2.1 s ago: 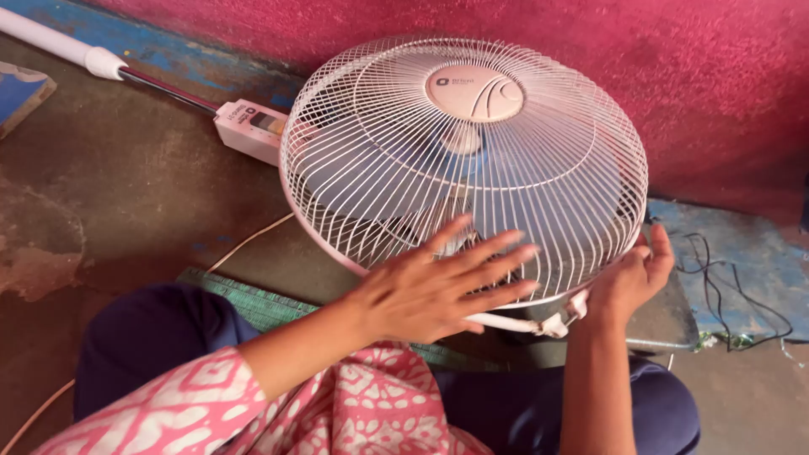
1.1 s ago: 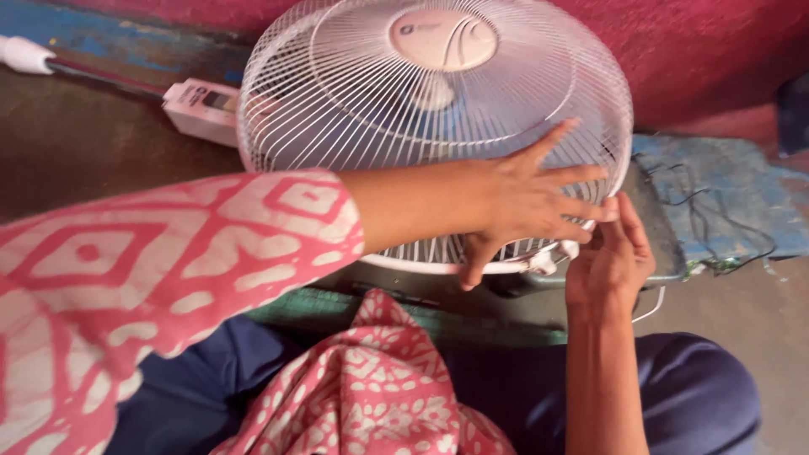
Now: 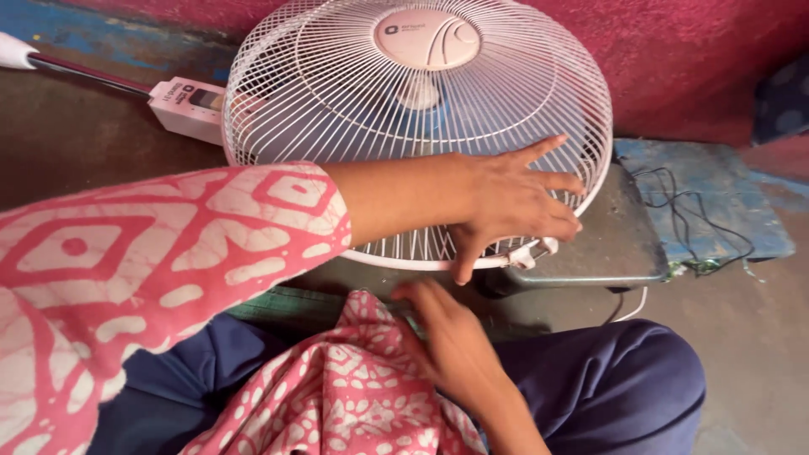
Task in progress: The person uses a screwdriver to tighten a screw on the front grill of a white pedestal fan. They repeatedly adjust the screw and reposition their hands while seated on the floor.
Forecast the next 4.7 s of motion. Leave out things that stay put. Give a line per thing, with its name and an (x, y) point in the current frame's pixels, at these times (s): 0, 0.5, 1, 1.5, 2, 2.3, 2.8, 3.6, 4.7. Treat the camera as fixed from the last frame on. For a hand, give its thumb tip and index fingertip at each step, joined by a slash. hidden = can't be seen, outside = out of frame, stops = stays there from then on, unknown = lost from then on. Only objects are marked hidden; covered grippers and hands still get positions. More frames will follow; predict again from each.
screwdriver with dark translucent handle: hidden (465, 332) (469, 332) (464, 323) (467, 321) (452, 307) (458, 318) stops
left hand: (448, 274)/(571, 235) (449, 283)/(564, 238) (445, 279)/(558, 242) (444, 278)/(552, 242) (446, 275)/(551, 243) (444, 271)/(546, 234) stops
right hand: (412, 337)/(409, 302) (460, 355)/(444, 340) (459, 355)/(441, 341) (459, 337)/(451, 312) (462, 320)/(455, 304) (451, 295)/(442, 297) (447, 298)/(469, 299) (461, 291)/(466, 288) (488, 295)/(470, 280)

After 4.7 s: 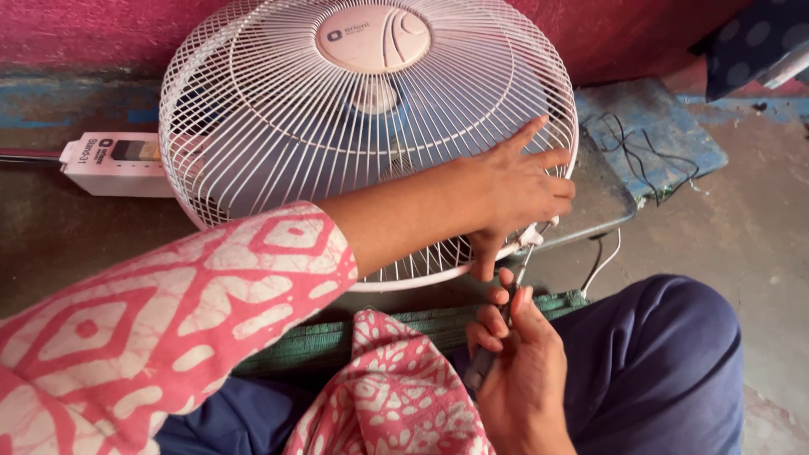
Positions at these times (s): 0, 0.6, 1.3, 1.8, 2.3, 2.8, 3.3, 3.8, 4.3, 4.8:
screwdriver with dark translucent handle: (503, 316) (499, 312) (509, 321) (502, 320) (508, 323) (513, 324) (501, 324) (483, 318) (505, 330) (494, 323)
left hand: (472, 276)/(559, 208) (468, 278)/(554, 208) (467, 277)/(549, 212) (473, 280)/(554, 212) (468, 278)/(551, 214) (469, 277)/(547, 214) (464, 280)/(545, 215) (463, 282)/(548, 216) (467, 278)/(539, 218) (468, 280)/(541, 218)
right hand: (527, 288)/(503, 277) (522, 285)/(501, 268) (536, 282)/(504, 271) (526, 286)/(498, 280) (515, 284)/(504, 265) (538, 295)/(507, 273) (523, 300)/(500, 303) (503, 305)/(488, 292) (526, 302)/(502, 288) (500, 301)/(498, 292)

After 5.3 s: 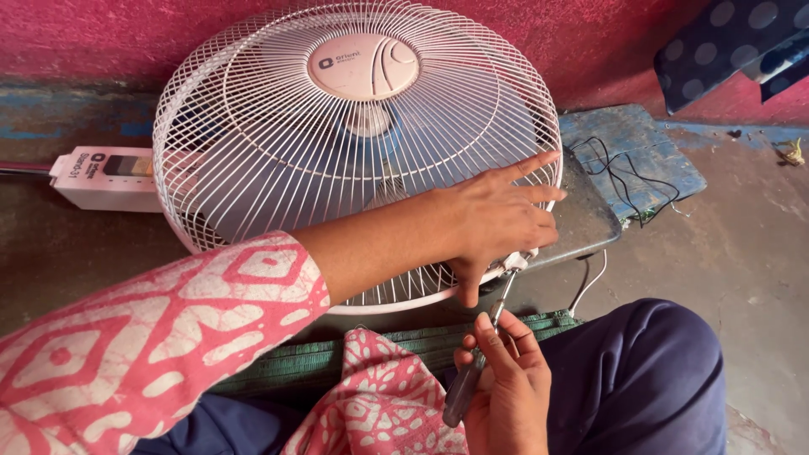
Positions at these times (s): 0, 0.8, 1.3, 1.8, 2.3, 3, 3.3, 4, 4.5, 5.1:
left hand: (455, 304)/(531, 236) (462, 302)/(551, 239) (468, 310)/(557, 236) (467, 307)/(532, 247) (463, 309)/(544, 246) (462, 306)/(544, 245) (461, 307)/(544, 246) (461, 308)/(543, 245) (461, 306)/(544, 247) (462, 308)/(557, 238)
right hand: (484, 322)/(492, 313) (480, 323)/(484, 305) (503, 324)/(480, 304) (495, 330)/(483, 314) (491, 317)/(479, 304) (508, 328)/(492, 310) (491, 316)/(483, 304) (496, 334)/(481, 316) stops

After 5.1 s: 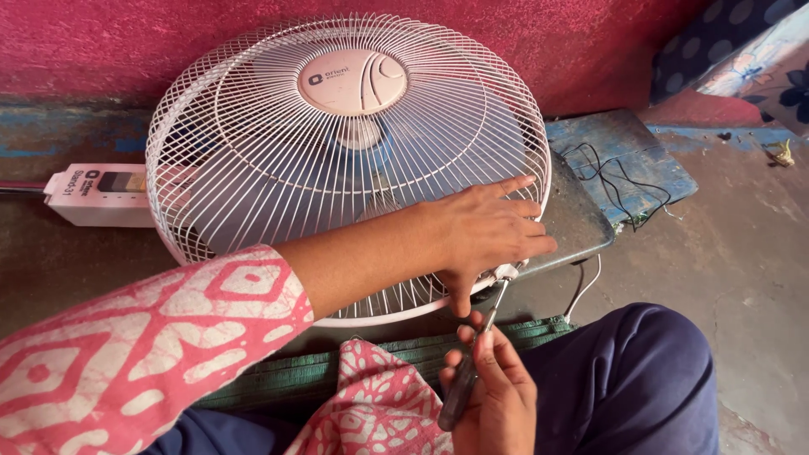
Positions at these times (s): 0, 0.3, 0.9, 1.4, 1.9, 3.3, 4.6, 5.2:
left hand: (451, 315)/(544, 245) (449, 318)/(564, 234) (447, 313)/(555, 235) (448, 318)/(565, 232) (449, 317)/(556, 233) (453, 315)/(552, 247) (448, 310)/(543, 245) (456, 311)/(543, 246)
right hand: (487, 340)/(477, 322) (484, 330)/(472, 326) (485, 333)/(478, 318) (481, 326)/(475, 314) (495, 331)/(474, 316) (486, 329)/(478, 313) (491, 327)/(480, 318) (494, 323)/(478, 310)

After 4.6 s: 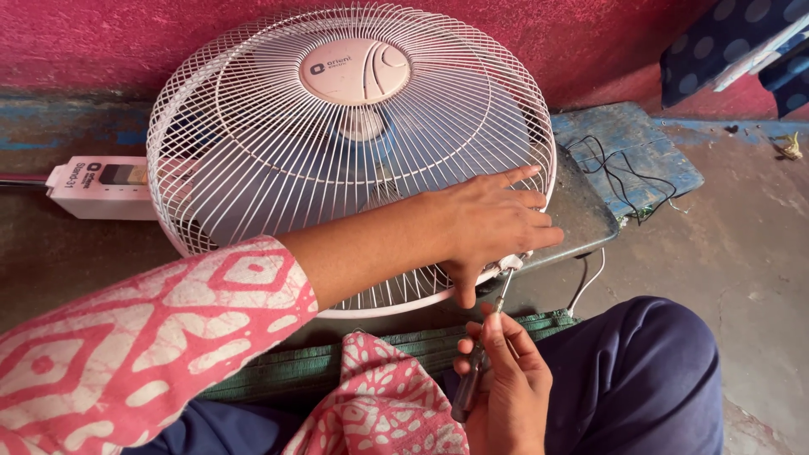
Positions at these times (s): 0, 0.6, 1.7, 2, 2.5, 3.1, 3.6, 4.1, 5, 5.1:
screwdriver with dark translucent handle: (483, 344) (488, 347) (482, 345) (485, 346) (487, 347) (499, 352) (493, 346) stops
right hand: (496, 321)/(484, 311) (499, 316)/(483, 303) (499, 320)/(486, 313) (498, 325)/(482, 313) (502, 320)/(477, 312) (521, 322)/(490, 309) (499, 330)/(491, 311) (493, 330)/(487, 332) (500, 322)/(482, 311) (503, 326)/(483, 311)

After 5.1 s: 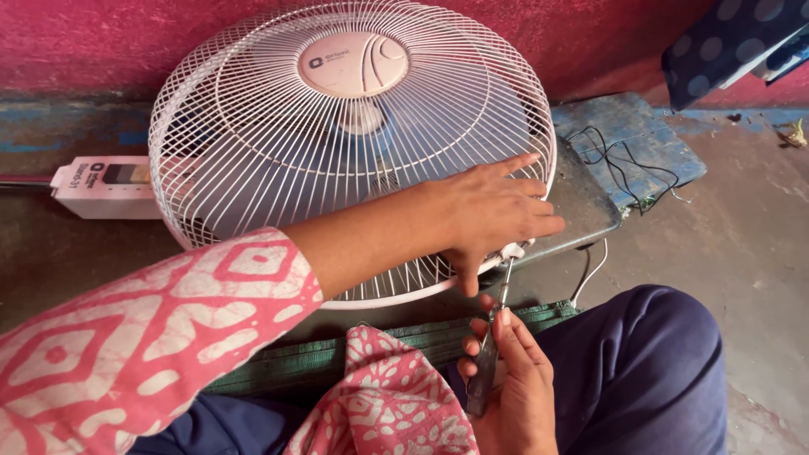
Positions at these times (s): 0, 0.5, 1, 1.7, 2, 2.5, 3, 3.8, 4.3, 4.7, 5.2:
screwdriver with dark translucent handle: (492, 336) (495, 335) (495, 333) (484, 329) (483, 328) (479, 324) (484, 327) (485, 327) (486, 334) (495, 332) (479, 332)
right hand: (505, 316)/(484, 302) (503, 312)/(486, 295) (492, 313)/(489, 301) (485, 326)/(483, 294) (475, 323)/(481, 296) (468, 317)/(477, 296) (497, 312)/(483, 284) (492, 299)/(481, 283) (501, 306)/(484, 291) (506, 313)/(491, 290) (489, 317)/(478, 291)

